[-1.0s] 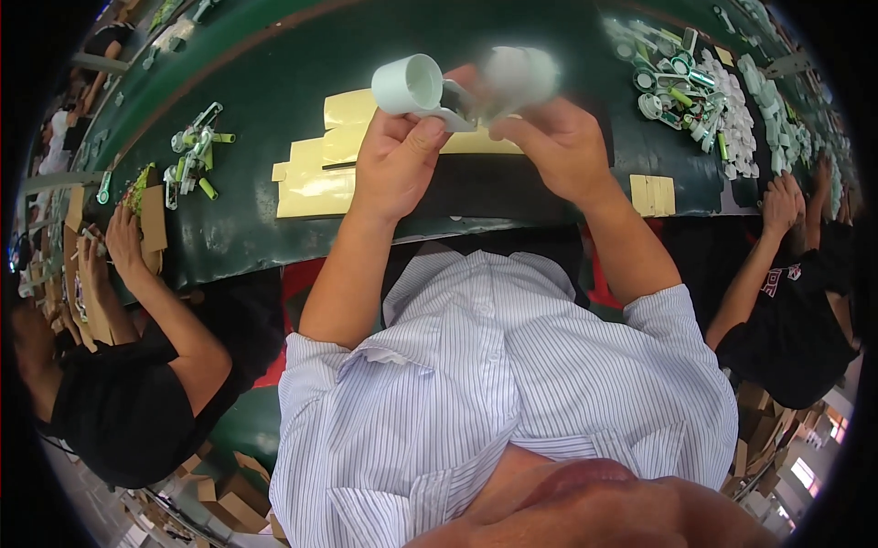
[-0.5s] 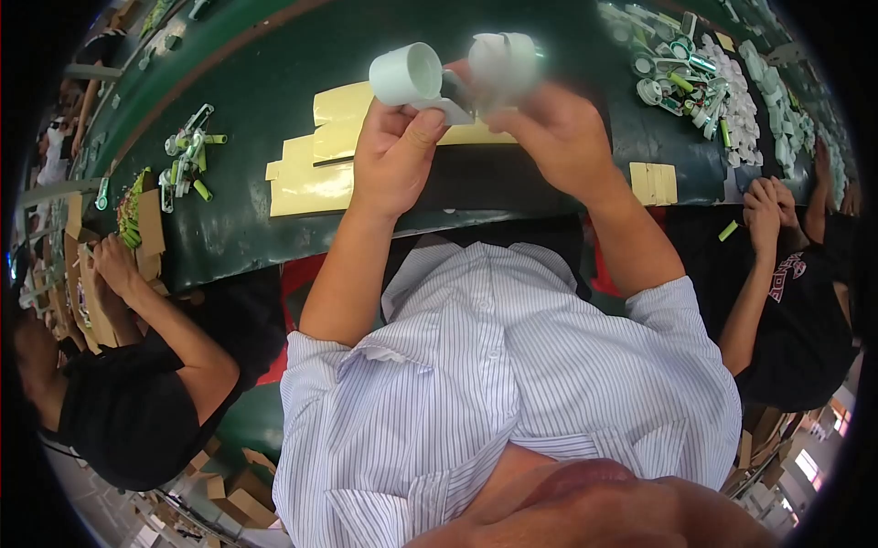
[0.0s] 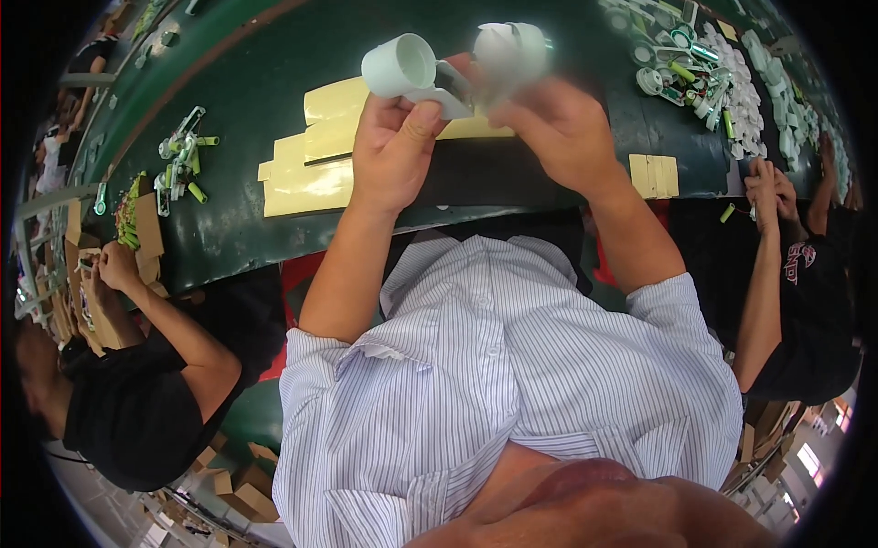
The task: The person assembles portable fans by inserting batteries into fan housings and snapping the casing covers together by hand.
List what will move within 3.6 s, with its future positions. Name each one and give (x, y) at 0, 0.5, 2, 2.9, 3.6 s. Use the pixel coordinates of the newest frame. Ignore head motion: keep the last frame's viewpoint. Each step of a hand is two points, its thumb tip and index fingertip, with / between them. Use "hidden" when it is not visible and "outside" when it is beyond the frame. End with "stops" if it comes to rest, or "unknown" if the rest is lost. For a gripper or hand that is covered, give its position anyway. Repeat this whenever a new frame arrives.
mint green fan housing: (409, 75) (426, 70) (431, 101) (461, 123) (839, 383)
fan cover with white rotor and green ring: (509, 58) (466, 53) (396, 130) (444, 91) hidden
left hand: (431, 104)/(432, 59) (446, 99)/(435, 58) (432, 147)/(407, 68) (419, 28)/(439, 100) (397, 71)/(403, 98)
right hand: (498, 113)/(492, 77) (492, 104)/(486, 68) (480, 137)/(464, 74) (481, 104)/(443, 137) unknown

